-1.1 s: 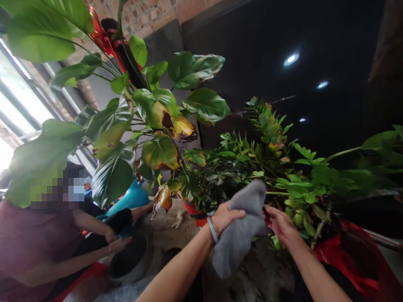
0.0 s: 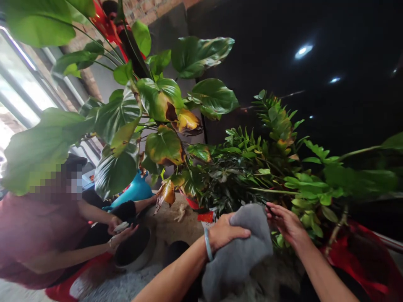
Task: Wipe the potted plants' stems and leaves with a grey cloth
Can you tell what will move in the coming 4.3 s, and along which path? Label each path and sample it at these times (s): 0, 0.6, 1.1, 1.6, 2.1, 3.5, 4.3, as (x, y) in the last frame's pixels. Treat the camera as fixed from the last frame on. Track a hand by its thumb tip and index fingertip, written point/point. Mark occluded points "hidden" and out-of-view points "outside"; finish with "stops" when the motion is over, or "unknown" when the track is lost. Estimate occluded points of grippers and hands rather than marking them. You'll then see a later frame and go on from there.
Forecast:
grey cloth: (242, 250) (236, 239) (211, 228) (195, 245) (195, 238) (216, 254) (241, 198)
left hand: (254, 231)/(252, 220) (239, 235)/(240, 221) (211, 221)/(212, 209) (200, 225)/(198, 215) (200, 217)/(196, 209) (221, 234)/(217, 228) (241, 206)/(239, 193)
right hand: (268, 210)/(267, 205) (266, 211)/(266, 206) (264, 212)/(264, 207) (260, 213)/(261, 207) (261, 210)/(260, 206) (264, 210)/(259, 206) (270, 205)/(264, 210)

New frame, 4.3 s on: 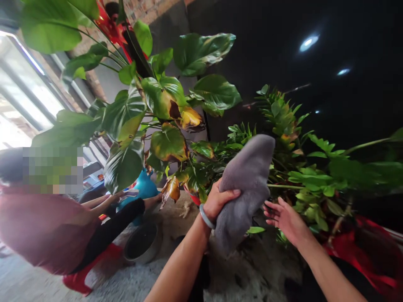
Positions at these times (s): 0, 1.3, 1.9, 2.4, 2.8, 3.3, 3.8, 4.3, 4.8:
grey cloth: (244, 191) (237, 250) (223, 222) (214, 244) (206, 234) (205, 213) (205, 206) (219, 199) (245, 183)
left hand: (244, 198)/(242, 187) (238, 244)/(239, 231) (219, 221)/(219, 208) (217, 230)/(213, 217) (211, 217)/(208, 213) (211, 206)/(208, 200) (213, 198)/(209, 192) (225, 203)/(221, 194) (247, 190)/(243, 182)
right hand: (274, 199)/(268, 203) (275, 198)/(266, 203) (274, 200)/(266, 202) (270, 201)/(265, 201) (266, 202)/(262, 202) (264, 201)/(261, 201) (264, 202)/(259, 200) (264, 200)/(259, 202) (275, 198)/(264, 201)

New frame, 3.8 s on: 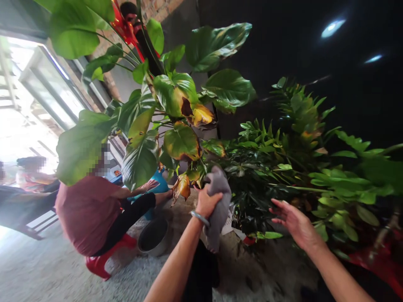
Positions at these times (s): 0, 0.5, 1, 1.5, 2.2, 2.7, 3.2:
grey cloth: (217, 206) (233, 199) (261, 183) (260, 184) (256, 223) (250, 252) (271, 255)
left hand: (225, 198)/(221, 191) (239, 203)/(233, 194) (264, 191)/(259, 182) (261, 194)/(259, 185) (261, 221)/(259, 213) (243, 231)/(243, 227) unknown
right hand: (280, 204)/(275, 202) (281, 203)/(275, 204) (293, 201)/(281, 204) (295, 206)/(288, 208) (294, 205)/(286, 206) (275, 229)/(266, 229) (265, 250)/(260, 242)

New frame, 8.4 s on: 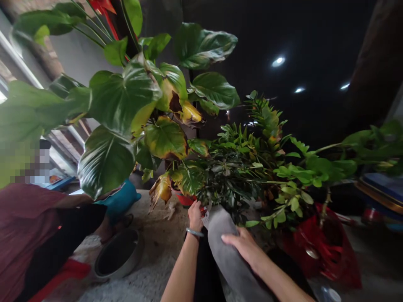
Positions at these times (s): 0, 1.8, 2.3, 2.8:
grey cloth: (230, 252) (248, 234) (248, 231) (248, 213)
left hand: (200, 201)/(201, 199) (230, 206)/(224, 209) stops
right hand: (226, 233)/(223, 232) (244, 212)/(241, 216) (245, 211)/(242, 215) (250, 200)/(246, 203)

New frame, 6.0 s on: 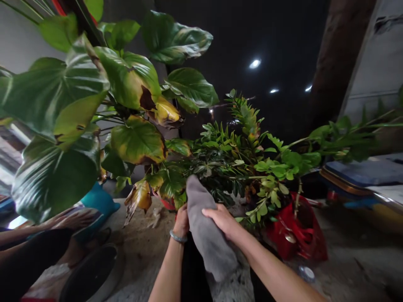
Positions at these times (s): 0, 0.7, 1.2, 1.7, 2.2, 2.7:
grey cloth: (209, 228) (230, 260) (233, 258) (226, 267) (226, 272) (224, 262)
right hand: (203, 216)/(201, 217) (229, 234)/(225, 233) (233, 226)/(230, 227) (227, 228)/(224, 230) (223, 238)/(222, 241) (219, 228)/(217, 235)

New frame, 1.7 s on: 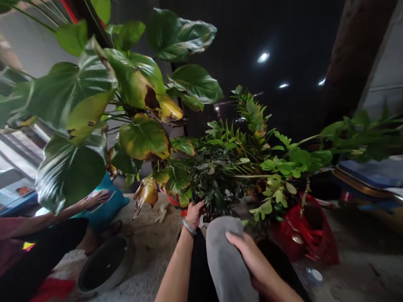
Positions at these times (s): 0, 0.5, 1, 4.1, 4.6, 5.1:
grey cloth: (228, 260) (229, 265) (227, 256) (212, 238) (261, 247) (233, 216)
right hand: (230, 223)/(227, 226) (226, 233)/(225, 236) (222, 224)/(220, 230) (204, 218)/(202, 219) (253, 226)/(249, 222) (231, 201)/(228, 206)

